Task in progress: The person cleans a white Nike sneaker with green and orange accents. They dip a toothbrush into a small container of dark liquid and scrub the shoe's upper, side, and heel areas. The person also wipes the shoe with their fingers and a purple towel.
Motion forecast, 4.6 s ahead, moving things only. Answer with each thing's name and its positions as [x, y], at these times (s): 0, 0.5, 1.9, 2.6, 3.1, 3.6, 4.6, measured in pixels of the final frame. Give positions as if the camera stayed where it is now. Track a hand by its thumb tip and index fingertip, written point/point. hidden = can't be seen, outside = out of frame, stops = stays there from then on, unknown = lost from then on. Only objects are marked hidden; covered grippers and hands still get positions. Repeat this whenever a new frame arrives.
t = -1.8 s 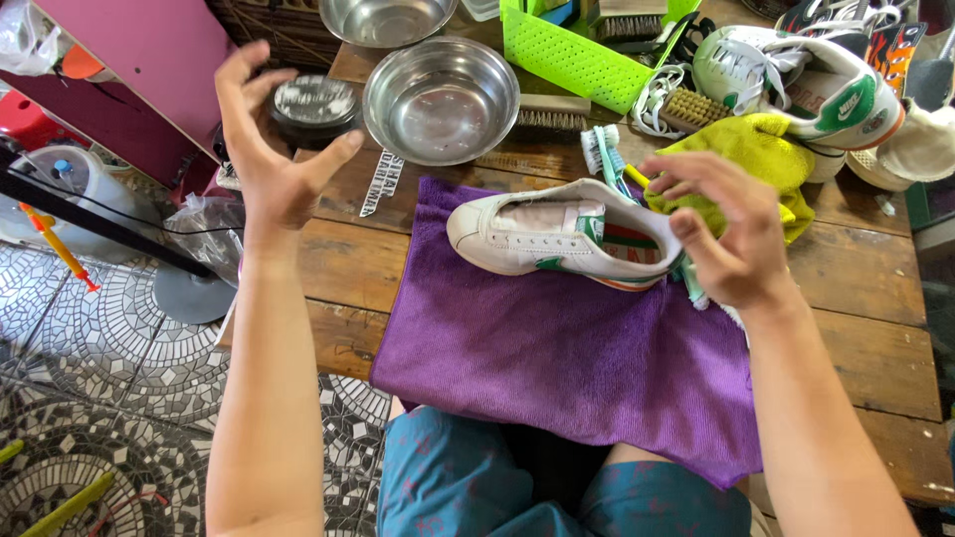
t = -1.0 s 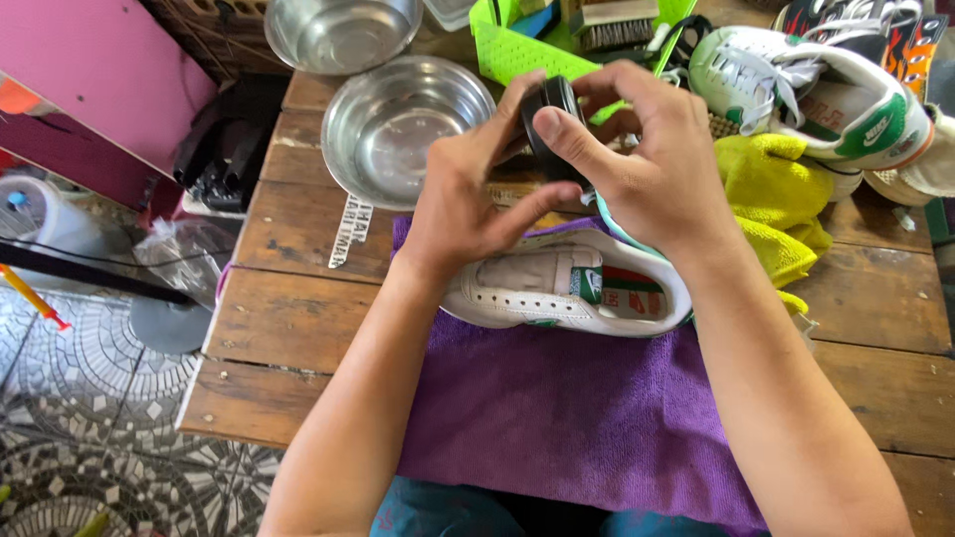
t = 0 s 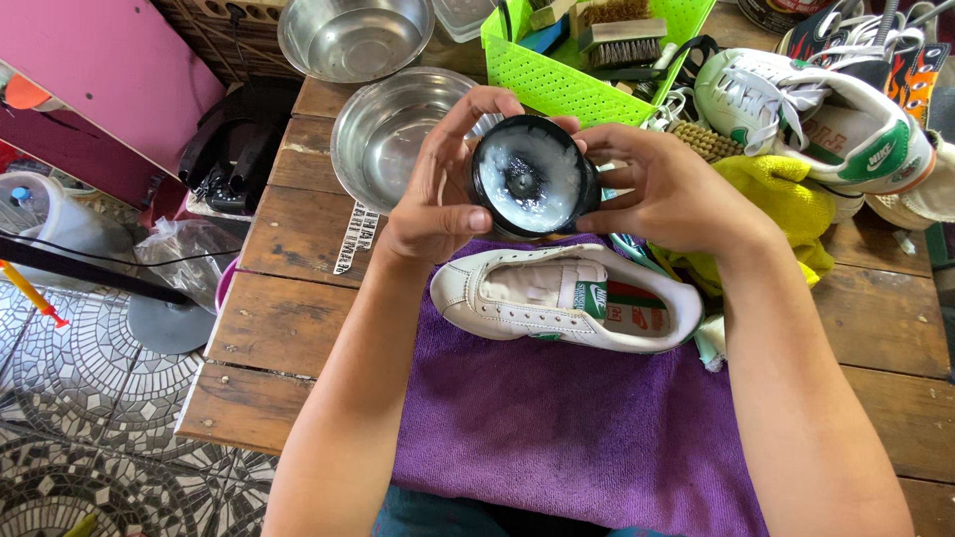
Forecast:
black jar of white cream: [528, 176] [530, 183] [528, 185] [520, 162] [538, 143] [547, 147] [557, 161]
round black jar lid: [588, 185] hidden hidden [539, 209] stops
left hand: [489, 228]/[516, 115] [495, 224]/[516, 123] [498, 223]/[517, 128] [477, 199]/[530, 111] [569, 187]/[472, 80] [578, 201]/[457, 69] [586, 217]/[489, 94]
right hand: [577, 228]/[563, 153] [609, 145]/[565, 158] [575, 190]/[544, 204] [641, 132]/[623, 131] [646, 100]/[643, 81] [621, 127]/[592, 100] [589, 146]/[553, 116]

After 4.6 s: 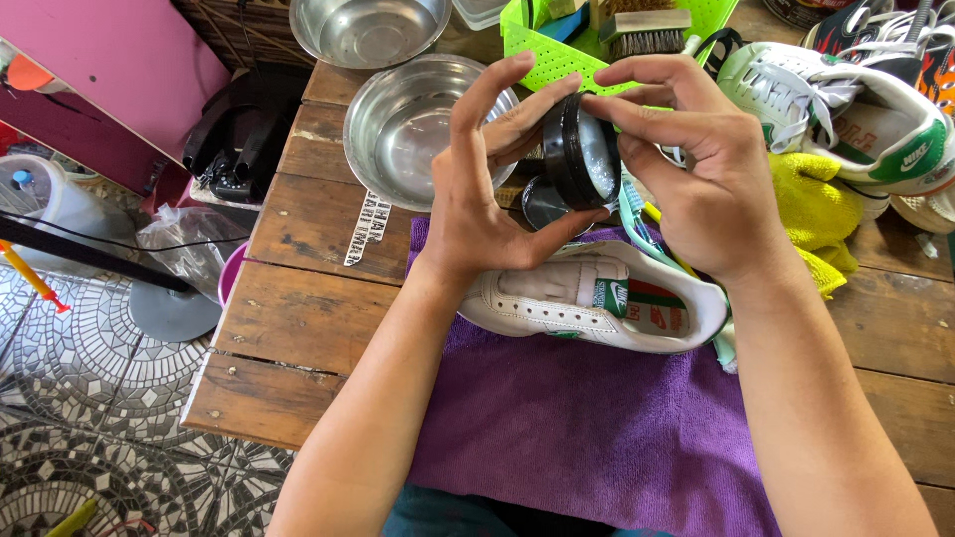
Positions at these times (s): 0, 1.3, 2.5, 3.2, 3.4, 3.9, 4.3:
white Nike sneaker without laces: [591, 300] [596, 297] [560, 286] stops
black jar of white cream: [580, 151] [386, 252] stops
left hand: [613, 210]/[518, 75] [480, 276]/[484, 287] [568, 242]/[530, 250] stops
right hand: [619, 134]/[583, 101] [659, 274]/[671, 156] [591, 374]/[567, 287] [590, 385]/[558, 299] [609, 378]/[580, 289] [603, 386]/[637, 299] [596, 380]/[568, 293]

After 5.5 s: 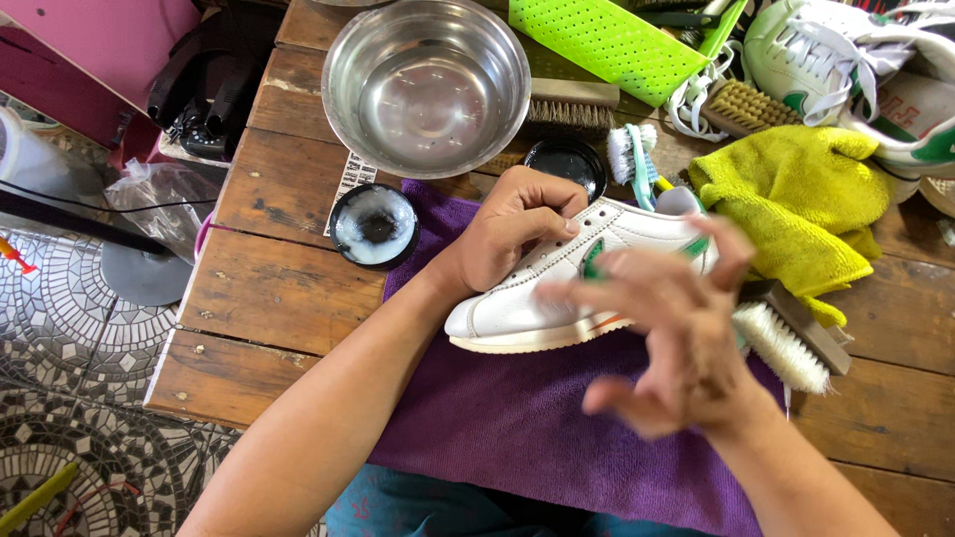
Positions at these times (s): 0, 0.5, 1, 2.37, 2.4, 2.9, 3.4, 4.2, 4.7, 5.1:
right hand: [586, 403]/[549, 291] [638, 436]/[634, 271] [652, 385]/[576, 298] [644, 395]/[569, 305] [645, 396]/[569, 305] [636, 433]/[602, 296] [613, 398]/[575, 245] [596, 457]/[623, 327] [611, 425]/[687, 268] [591, 435]/[647, 290]

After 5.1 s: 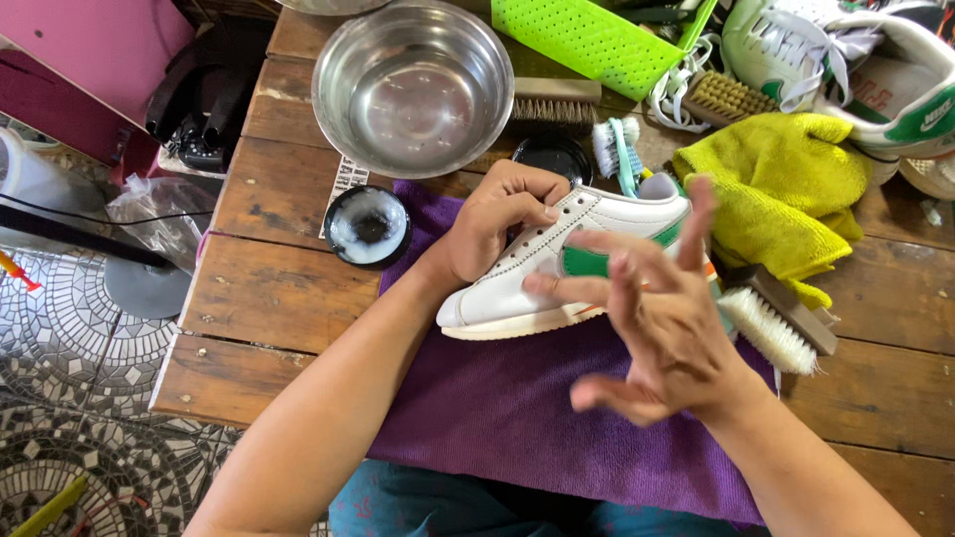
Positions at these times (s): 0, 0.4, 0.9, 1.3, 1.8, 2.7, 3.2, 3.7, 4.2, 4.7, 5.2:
white Nike sneaker without laces: [566, 264] [561, 265] [566, 258] [572, 254] [590, 242] [581, 244] [581, 244] [581, 243] [585, 245] stops
right hand: [577, 412]/[619, 267] [586, 333]/[680, 216] [564, 417]/[608, 257] [551, 444]/[589, 296] [514, 439]/[489, 317] [534, 413]/[496, 310] [542, 429]/[501, 318] [538, 402]/[504, 295] [539, 438]/[501, 311] [589, 406]/[550, 284] [590, 363]/[539, 265]

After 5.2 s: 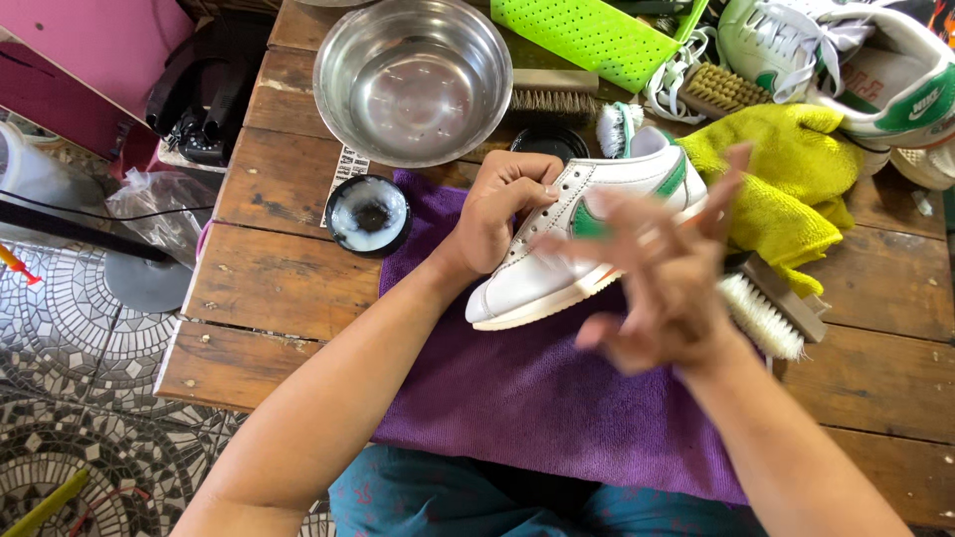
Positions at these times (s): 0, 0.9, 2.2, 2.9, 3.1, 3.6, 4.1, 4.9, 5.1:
left hand: [554, 192]/[516, 202] [555, 188]/[516, 201] [561, 191]/[525, 207] [586, 203]/[527, 222] [596, 202]/[519, 219] [579, 175]/[530, 222] [556, 206]/[518, 209] [558, 200]/[512, 208] [579, 218]/[528, 216]
right hand: [584, 340]/[535, 247] [572, 386]/[586, 245] [658, 296]/[615, 190] [646, 283]/[621, 188] [684, 263]/[669, 171] [664, 269]/[660, 170] [632, 332]/[659, 230] [629, 331]/[666, 221] [646, 287]/[696, 185]

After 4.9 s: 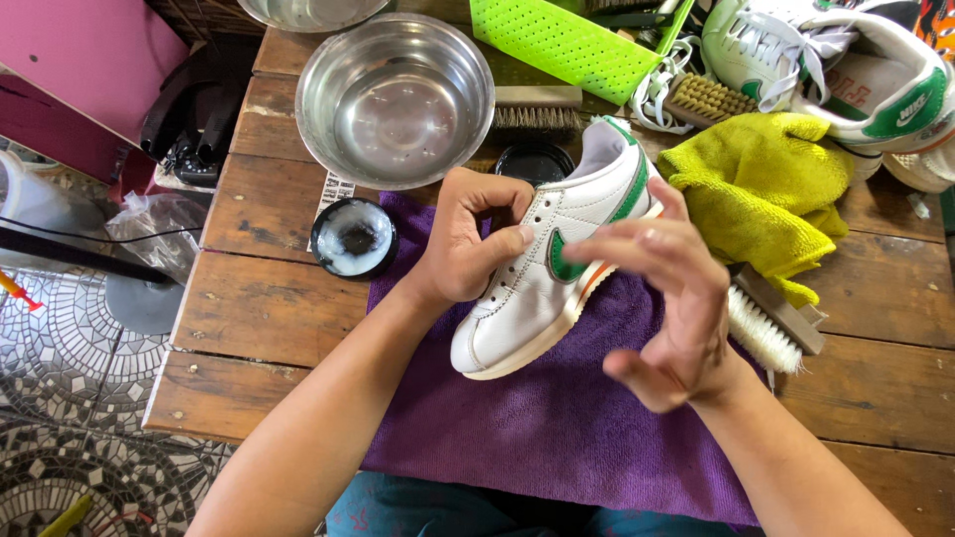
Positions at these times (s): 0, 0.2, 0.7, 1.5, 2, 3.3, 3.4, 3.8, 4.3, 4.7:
white Nike sneaker without laces: [552, 254] [553, 248] [550, 248] [550, 248] [549, 248] [546, 243] [546, 245] [548, 248] [576, 246] [572, 249]
left hand: [536, 229]/[492, 236] [559, 245]/[510, 243] [534, 246]/[512, 241] [535, 233]/[518, 243] [534, 182]/[498, 231] [529, 176]/[496, 226] [527, 178]/[509, 234] [530, 178]/[496, 227] [550, 198]/[506, 239] [560, 199]/[512, 246]
right hand: [610, 365]/[642, 252] [626, 319]/[673, 213] [609, 320]/[652, 219] [594, 326]/[634, 220] [565, 307]/[624, 203] [584, 347]/[574, 245] [564, 349]/[588, 237] [594, 305]/[629, 201] [662, 220]/[652, 201] [659, 197]/[656, 157]

